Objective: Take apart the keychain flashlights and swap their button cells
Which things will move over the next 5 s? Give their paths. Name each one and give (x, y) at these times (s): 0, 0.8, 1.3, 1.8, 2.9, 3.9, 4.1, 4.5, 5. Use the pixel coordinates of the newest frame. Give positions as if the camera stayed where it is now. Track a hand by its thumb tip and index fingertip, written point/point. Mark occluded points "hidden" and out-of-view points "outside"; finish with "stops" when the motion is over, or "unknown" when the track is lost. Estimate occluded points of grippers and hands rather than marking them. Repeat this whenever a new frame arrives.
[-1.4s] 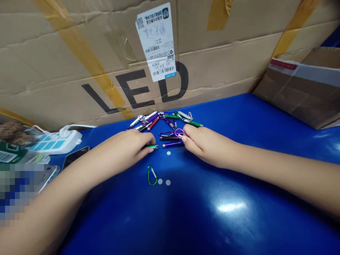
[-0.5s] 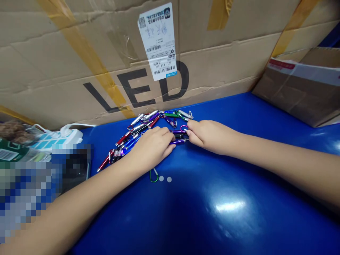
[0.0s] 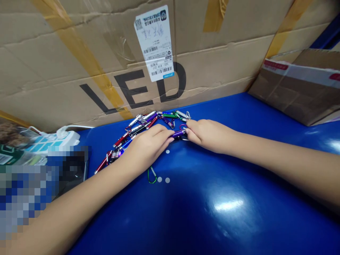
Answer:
purple keychain flashlight: (179, 132) (176, 132) (177, 133) (172, 133) (172, 133) (172, 133) (172, 133) hidden hidden
green carabiner clip: (152, 176) (152, 176) (152, 176) (152, 176) (158, 154) (172, 144) (172, 142) (166, 134) (166, 131)
left hand: (172, 139)/(175, 133) (167, 135)/(171, 131) (167, 145)/(168, 140) (154, 142)/(153, 141) (159, 158)/(153, 160) (172, 143)/(163, 158) (172, 140)/(166, 153) (163, 137)/(156, 142) (161, 134)/(157, 140)
right hand: (185, 131)/(188, 132) (184, 136)/(189, 135) (185, 145)/(192, 138) (172, 159)/(173, 152) (181, 141)/(176, 144) (178, 144)/(181, 146) (178, 144)/(177, 144) (178, 137)/(179, 136) (176, 142)/(179, 139)

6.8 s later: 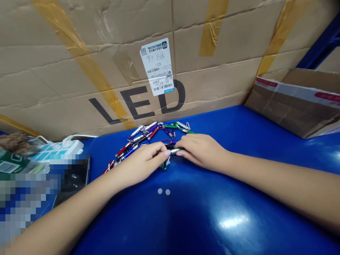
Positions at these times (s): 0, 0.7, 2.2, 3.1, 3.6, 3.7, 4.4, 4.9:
green keychain flashlight: (176, 151) (171, 160) (176, 158) stops
green carabiner clip: (166, 162) (158, 162) stops
left hand: (172, 152)/(164, 162) (159, 161)/(158, 160) (125, 160)/(108, 173) (177, 171)/(171, 162) (173, 168)/(170, 160) (174, 168)/(171, 161) (173, 168)/(171, 161) (133, 143)/(131, 147)
right hand: (177, 153)/(177, 149) (174, 163)/(175, 158) (178, 158)/(174, 157) stops

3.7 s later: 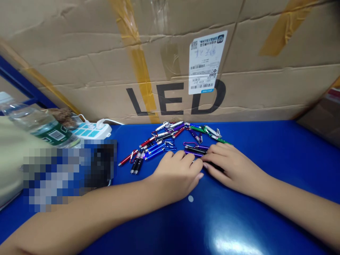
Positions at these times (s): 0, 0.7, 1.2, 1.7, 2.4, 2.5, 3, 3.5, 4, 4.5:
green keychain flashlight: (199, 163) (199, 163) (199, 163) (199, 163) (199, 163) (199, 163) (199, 163) (199, 156) hidden hidden
red keychain flashlight: (179, 132) (179, 132) (179, 132) (179, 132) (179, 132) (179, 132) (179, 132) (181, 129) (212, 146) (214, 165)
left hand: (199, 174)/(195, 165) (199, 173)/(195, 166) (159, 138)/(155, 140) (153, 138)/(153, 137) (154, 134)/(154, 132) (154, 134)/(154, 132) (161, 133)/(158, 133) (184, 134)/(177, 133) (208, 152)/(206, 147) (204, 170)/(203, 156)
right hand: (205, 163)/(200, 163) (204, 163)/(199, 162) (203, 165)/(199, 162) (203, 164)/(199, 162) (203, 164)/(199, 162) (203, 165)/(198, 162) (202, 164)/(194, 150) (201, 158)/(195, 148) (209, 153)/(202, 148) (204, 167)/(204, 172)

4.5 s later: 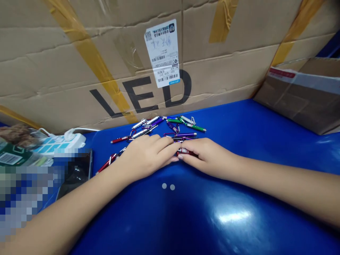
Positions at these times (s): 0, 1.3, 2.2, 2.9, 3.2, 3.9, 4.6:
red keychain flashlight: (188, 152) (184, 144) (182, 145) hidden hidden hidden (185, 154)
red carabiner clip: hidden (180, 144) (180, 143) (178, 146) (171, 144) (175, 145) (175, 146)
left hand: (178, 158)/(177, 145) (177, 144)/(176, 147) (179, 148)/(177, 150) (176, 146)/(174, 147) (180, 149)/(177, 146) (177, 158)/(170, 155) (175, 157)/(168, 161)
right hand: (179, 155)/(181, 160) (180, 148)/(181, 155) (182, 143)/(185, 155) (180, 146)/(186, 157) (182, 152)/(187, 158) (177, 154)/(179, 156) (178, 156)/(182, 156)

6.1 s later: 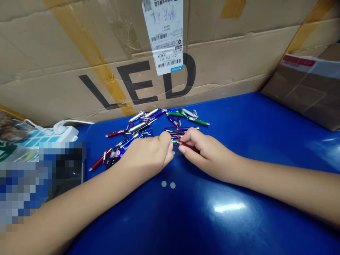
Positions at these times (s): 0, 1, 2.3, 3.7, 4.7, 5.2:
red keychain flashlight: (189, 147) (189, 142) (187, 144) (185, 158) (190, 155) (192, 149)
red carabiner clip: (174, 139) (174, 132) (173, 150) hidden hidden (172, 151)
silver flashlight end cap: hidden hidden hidden (176, 163) (168, 161) (168, 161)
left hand: (167, 143)/(162, 145) (173, 139)/(170, 148) (173, 145)/(167, 145) (178, 170)/(168, 159) (177, 166)/(175, 159) (171, 151)/(167, 148)
right hand: (181, 148)/(184, 148) (178, 144)/(181, 142) (181, 147)/(178, 147) (185, 160)/(182, 164) (194, 159)/(188, 163) (195, 153)/(190, 154)

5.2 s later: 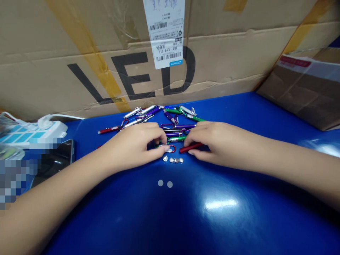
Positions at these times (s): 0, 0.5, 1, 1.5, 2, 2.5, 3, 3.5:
green keychain flashlight: (178, 140) (178, 140) (178, 140) (178, 140) (178, 140) (178, 140) (182, 138) (182, 123)
small pale insulating disc: hidden hidden hidden hidden (176, 160) (175, 168) (173, 176) (173, 176)
left hand: (168, 148)/(164, 146) (162, 159)/(166, 160) (173, 160)/(170, 161) (172, 155)/(169, 159) (179, 159)/(176, 160) (178, 180)/(177, 175) (168, 141)/(168, 139) (169, 132)/(168, 123)
right hand: (193, 150)/(187, 152) (187, 159)/(182, 151) (180, 158)/(183, 159) (178, 155)/(182, 157) (186, 141)/(185, 145) (189, 133)/(186, 136) (185, 143)/(184, 138) (187, 126)/(184, 126)

